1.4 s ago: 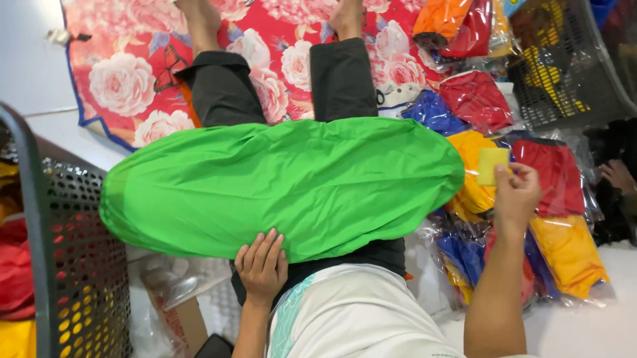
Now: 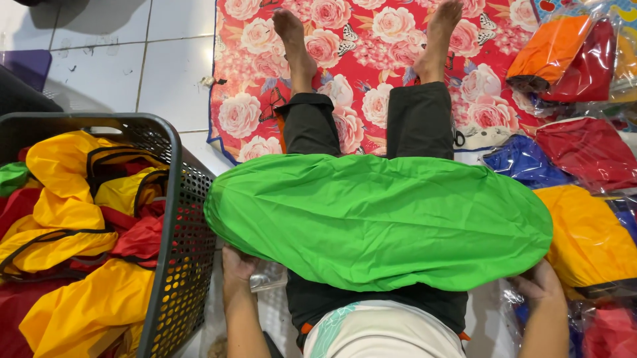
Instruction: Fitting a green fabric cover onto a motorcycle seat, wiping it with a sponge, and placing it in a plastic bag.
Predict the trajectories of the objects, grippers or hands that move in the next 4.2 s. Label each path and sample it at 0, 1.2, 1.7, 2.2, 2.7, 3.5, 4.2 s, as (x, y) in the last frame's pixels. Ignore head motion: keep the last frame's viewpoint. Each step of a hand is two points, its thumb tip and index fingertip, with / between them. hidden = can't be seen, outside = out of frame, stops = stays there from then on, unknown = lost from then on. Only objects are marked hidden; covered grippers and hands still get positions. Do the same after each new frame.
green fabric seat cover: (378, 221) (399, 225) (351, 193) (356, 166) (352, 143) (399, 151) (363, 184)
left hand: (235, 235)/(246, 228) (236, 244)/(222, 224) (234, 243)/(219, 217) (209, 201)/(217, 192) (217, 138)/(221, 134) (179, 132)/(174, 97) (180, 181)/(188, 101)
right hand: (524, 248)/(514, 243) (565, 226)/(556, 239) (509, 184)/(512, 175) (490, 126)/(487, 118) (488, 108)/(477, 98) (622, 123)/(624, 114) (593, 159)/(589, 160)

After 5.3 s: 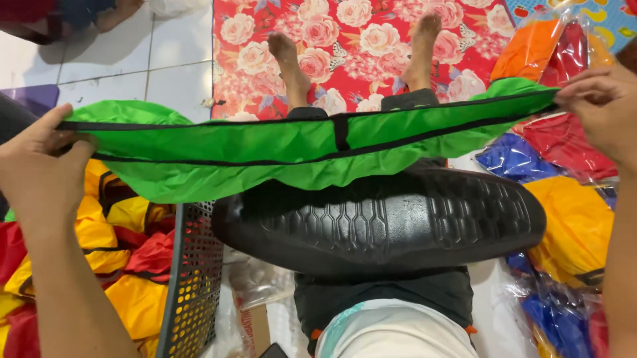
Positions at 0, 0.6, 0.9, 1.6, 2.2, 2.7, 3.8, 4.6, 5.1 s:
green fabric seat cover: (314, 147) (361, 183) (351, 184) (360, 195) (367, 196) (365, 211) (367, 205) (344, 202) (337, 202)
left hand: (85, 145)/(60, 104) (191, 213)/(198, 192) (189, 225)/(193, 208) (216, 271)/(212, 254) (213, 266)/(201, 262) (190, 261)/(184, 257) (237, 265)/(212, 274) (417, 241)/(423, 224) (411, 240)/(421, 225)
right hand: (567, 99)/(570, 97) (537, 207)/(532, 200) (547, 219)/(544, 218) (544, 228)/(542, 222) (564, 228)/(577, 221) (577, 228)/(587, 218) (477, 262)/(477, 259) (431, 208)/(430, 193) (434, 210)/(434, 198)

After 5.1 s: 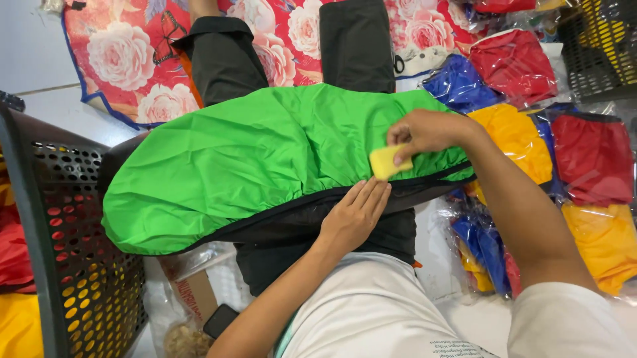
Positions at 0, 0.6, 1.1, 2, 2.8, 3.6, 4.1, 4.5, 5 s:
green fabric seat cover: (289, 154) (298, 151) (290, 157) (289, 152) (293, 154) (285, 151) (279, 146) (270, 150) (258, 153)
yellow sponge: (390, 161) (450, 113) (457, 145) (517, 122) (460, 167) (406, 105) (432, 86) (352, 158) (356, 131)
left hand: (381, 202)/(391, 183) (391, 196)/(405, 170) (441, 178)/(443, 169) (462, 179)/(464, 171) (455, 189)/(460, 186) (392, 194)/(402, 174) (383, 188)/(395, 168) (355, 193)/(362, 178) (349, 191)/(356, 178)
right hand: (401, 157)/(401, 141) (463, 125)/(471, 116) (470, 152)/(476, 143) (523, 136)/(532, 127) (474, 166)/(474, 155) (420, 109)/(419, 99) (442, 98)/(446, 86) (369, 156)/(362, 145) (371, 129)/(367, 117)

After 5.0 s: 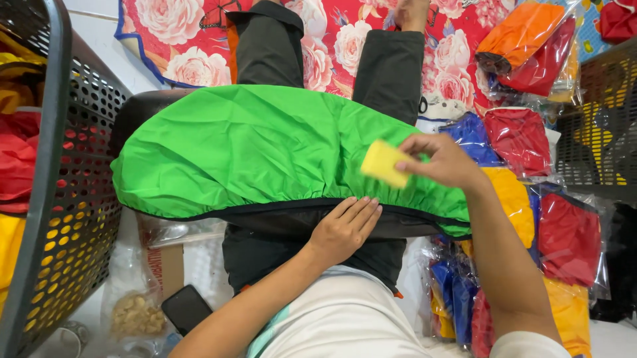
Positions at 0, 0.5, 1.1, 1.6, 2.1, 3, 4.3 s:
green fabric seat cover: (289, 152) (303, 156) (305, 152) (302, 150) (302, 150) (299, 150) (291, 156)
yellow sponge: (387, 164) (385, 138) (367, 172) (367, 161) (360, 135) (354, 123) (306, 96)
left hand: (372, 215)/(382, 206) (375, 217)/(385, 205) (375, 218)/(385, 207) (375, 214)/(385, 201) (372, 210)/(385, 199) (336, 212)/(343, 197) (296, 219)/(295, 193)
right hand: (402, 167)/(401, 156) (397, 143)/(404, 132) (379, 173)/(378, 162) (386, 154)/(385, 144) (374, 140)/(378, 130) (369, 128)/(375, 113) (315, 103)/(318, 92)

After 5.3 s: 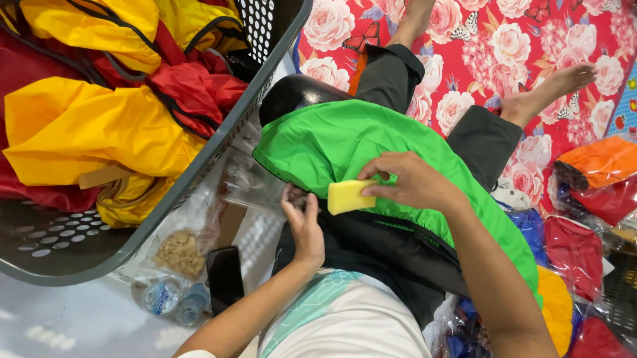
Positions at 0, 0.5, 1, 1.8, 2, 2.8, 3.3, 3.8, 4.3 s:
green fabric seat cover: (398, 169) (394, 161) (401, 162) (410, 174) (396, 180) (397, 181) (396, 184) (419, 200) (428, 215)
yellow sponge: (350, 196) (347, 196) (352, 188) (299, 183) (349, 96) (423, 144) outside outside outside
left hand: (313, 193)/(292, 186) (279, 171)/(270, 162) (299, 173)/(276, 166) (293, 171)/(284, 171) (287, 171)/(276, 171) (276, 167)/(265, 164) (258, 168)/(256, 165) (269, 167)/(258, 162) (256, 143)/(245, 145)
right hand: (366, 193)/(364, 179) (361, 198)/(359, 184) (361, 191)/(357, 177) (313, 172)/(313, 157) (355, 108)/(362, 98) (438, 151)/(447, 147) outside (507, 349)/outside (577, 350)/(588, 346)

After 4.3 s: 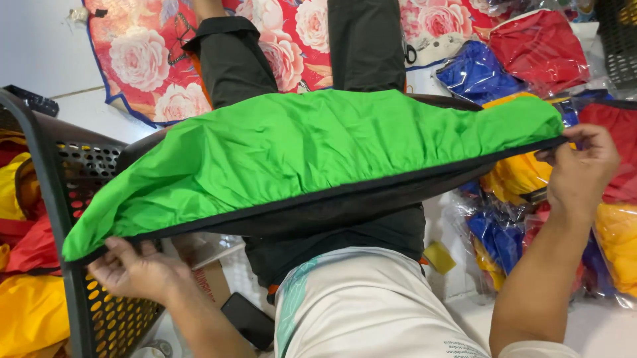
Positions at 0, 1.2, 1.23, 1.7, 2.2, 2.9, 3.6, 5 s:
green fabric seat cover: (309, 159) (324, 150) (326, 150) (334, 149) (378, 134) (296, 145) (304, 140) (313, 133)
left hand: (115, 236)/(109, 245) (130, 239)/(136, 245) (132, 239)/(137, 244) (163, 235)/(158, 242) (235, 203)/(208, 209) (255, 205)/(236, 194) (271, 206)/(244, 192) (245, 186)/(233, 187)
right hand: (557, 145)/(563, 135) (560, 151)/(574, 144) (562, 154)/(572, 145) (547, 154)/(565, 151) unknown

